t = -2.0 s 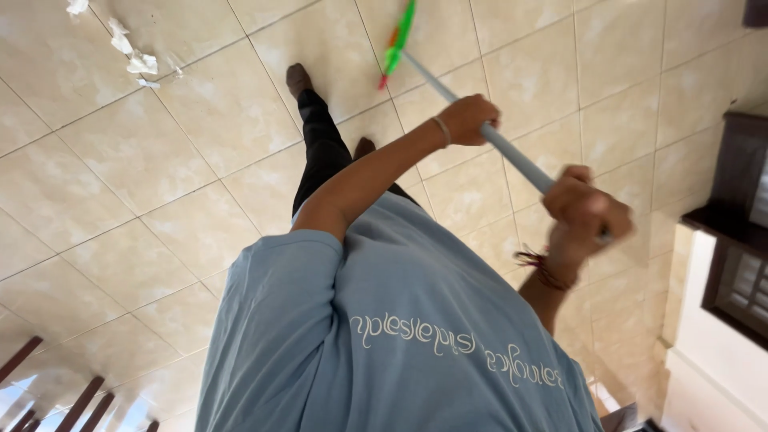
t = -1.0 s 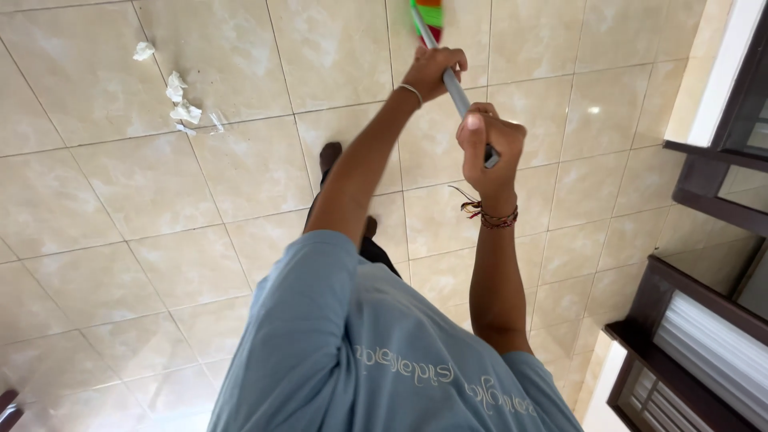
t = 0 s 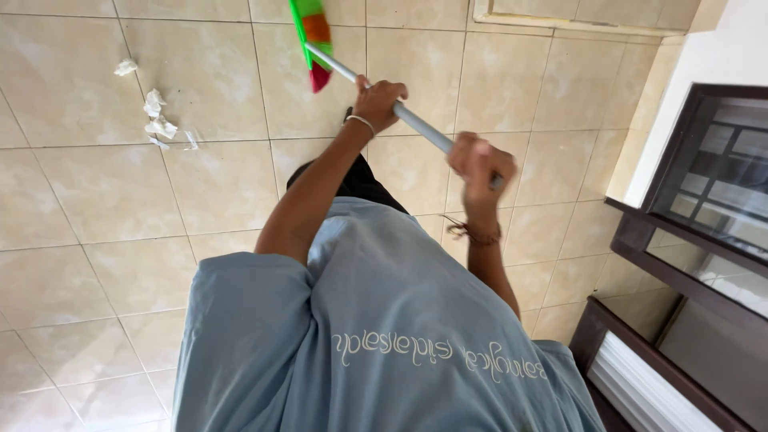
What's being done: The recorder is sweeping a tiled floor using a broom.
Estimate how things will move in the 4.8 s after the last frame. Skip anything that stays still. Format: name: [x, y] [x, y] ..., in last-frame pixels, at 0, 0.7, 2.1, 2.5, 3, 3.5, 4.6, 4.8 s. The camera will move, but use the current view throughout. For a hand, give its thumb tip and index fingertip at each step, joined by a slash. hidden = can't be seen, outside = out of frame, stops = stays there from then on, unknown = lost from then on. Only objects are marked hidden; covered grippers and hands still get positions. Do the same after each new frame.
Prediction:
broom with grey handle and multicolored bristles: [374, 94] [340, 30] outside outside outside [13, 121] [138, 109] [164, 106]
left hand: [399, 109]/[404, 102] [380, 59]/[383, 47] outside outside outside [148, 51]/[108, 41] [189, 65]/[173, 62] [204, 76]/[194, 74]
right hand: [483, 142]/[476, 174] [468, 31]/[458, 81] outside outside outside outside outside [93, 29]/[120, 21]

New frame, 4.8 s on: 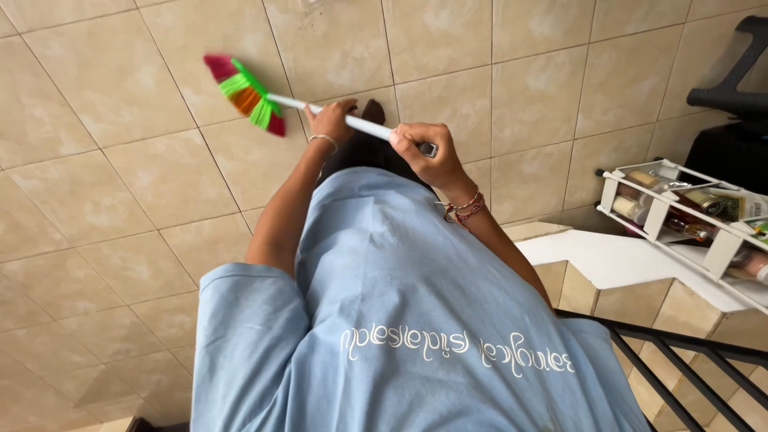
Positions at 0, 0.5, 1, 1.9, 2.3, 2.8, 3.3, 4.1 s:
broom with grey handle and multicolored bristles: [334, 115] [470, 33] [137, 71] outside outside outside outside outside
left hand: [357, 113]/[356, 100] [472, 13]/[468, 13] [217, 81]/[226, 75] outside outside outside outside outside
right hand: [397, 138]/[404, 149] [503, 99]/[515, 124] [236, 59]/[274, 103] outside outside outside unknown

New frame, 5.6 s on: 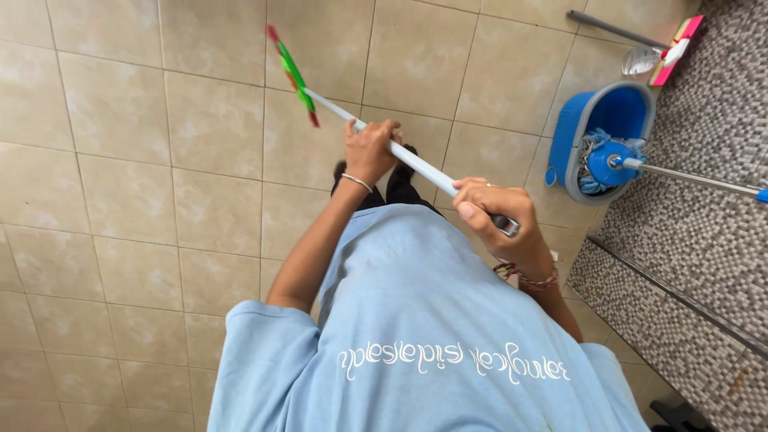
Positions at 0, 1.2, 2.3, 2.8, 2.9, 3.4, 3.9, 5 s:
broom with grey handle and multicolored bristles: [372, 134] outside outside outside [309, 1] [384, 125] [391, 93] outside
left hand: [396, 137]/[397, 127] outside [311, 63]/[290, 61] [334, 54]/[314, 54] [339, 57]/[322, 58] [381, 184]/[373, 176] [380, 147]/[371, 139] outside
right hand: [462, 207]/[476, 225] outside [239, 94]/[241, 121] [284, 66]/[274, 92] [292, 69]/[279, 95] [329, 257]/[311, 269] [361, 149]/[350, 169] outside

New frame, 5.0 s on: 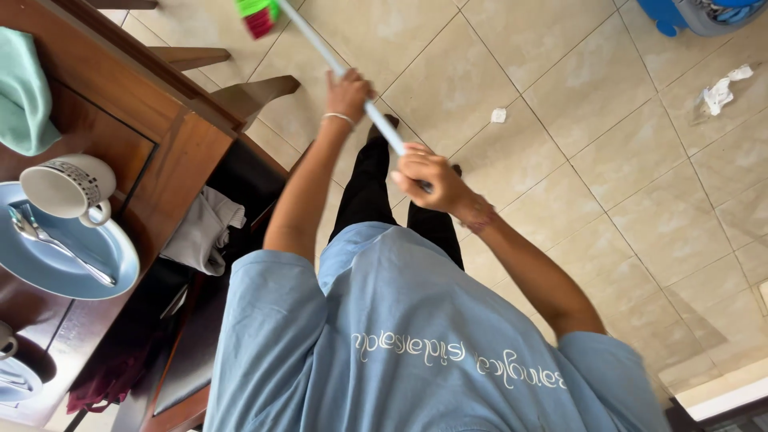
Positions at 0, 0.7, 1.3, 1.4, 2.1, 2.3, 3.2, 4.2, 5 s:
broom with grey handle and multicolored bristles: [348, 84] [472, 95] [380, 84] [362, 84] [475, 175] [480, 181] [550, 252] [591, 274] [620, 290]
left hand: [371, 95]/[369, 94] [480, 120]/[480, 121] [376, 91]/[384, 91] [365, 89]/[371, 92] [477, 193]/[473, 188] [457, 192]/[463, 196] [515, 238]/[525, 236] [554, 253]/[566, 245] [588, 270]/[601, 261]
right hand: [398, 174]/[409, 180] [517, 204]/[512, 192] [479, 154]/[462, 173] [440, 142]/[434, 161] [586, 305]/[568, 300] [556, 287]/[541, 297] [652, 316]/[636, 303] [733, 365]/[723, 362] [744, 405]/outside

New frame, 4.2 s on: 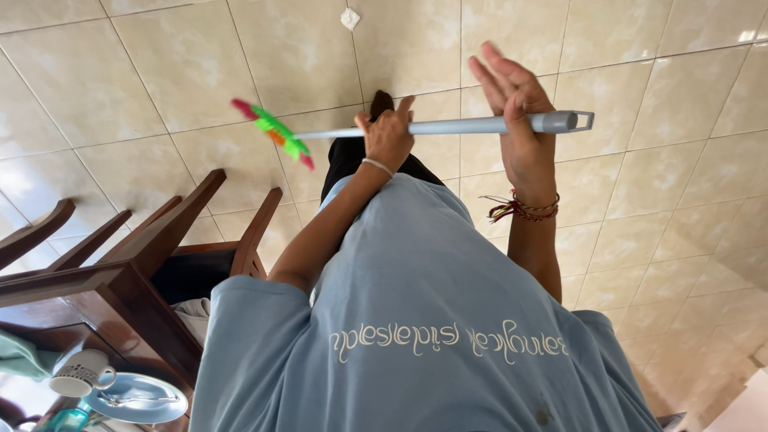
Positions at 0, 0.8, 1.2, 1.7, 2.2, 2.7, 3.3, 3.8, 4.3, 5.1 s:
broom with grey handle and multicolored bristles: [378, 131] [391, 125] [376, 78] [437, 2] [400, 20] outside outside outside outside outside
left hand: [408, 118]/[412, 98] [423, 109]/[423, 87] [387, 69]/[391, 61] [467, 12]/outside [413, 37]/[410, 9] outside outside [424, 4]/outside outside outside
right hand: [516, 93]/[506, 101] [563, 133]/[642, 25] [450, 75]/[459, 6] [590, 36]/outside [487, 8]/outside outside outside outside outside outside

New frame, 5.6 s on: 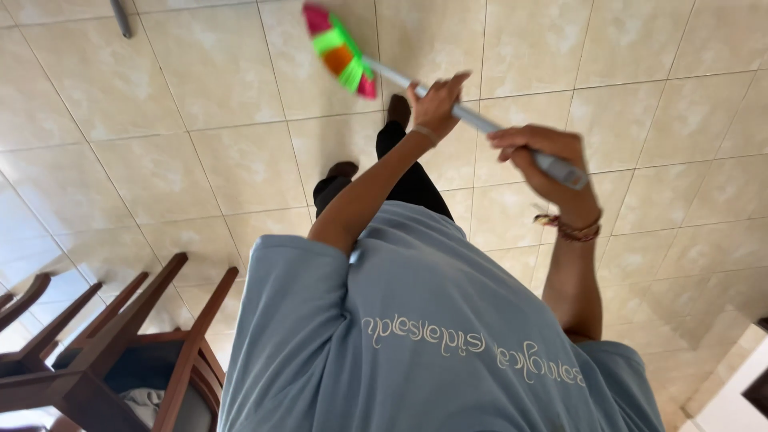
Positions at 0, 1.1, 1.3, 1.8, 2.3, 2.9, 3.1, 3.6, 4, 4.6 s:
broom with grey handle and multicolored bristles: [432, 97] [572, 81] [528, 11] outside outside outside outside outside outside outside
left hand: [456, 97]/[468, 75] [567, 130]/[565, 127] [517, 68]/[518, 66] [519, 6]/[520, 2] [537, 10]/[536, 7] outside outside outside outside outside
right hand: [509, 148]/[494, 142] [642, 89]/[623, 92] outside/[571, 7] outside outside outside outside outside outside outside

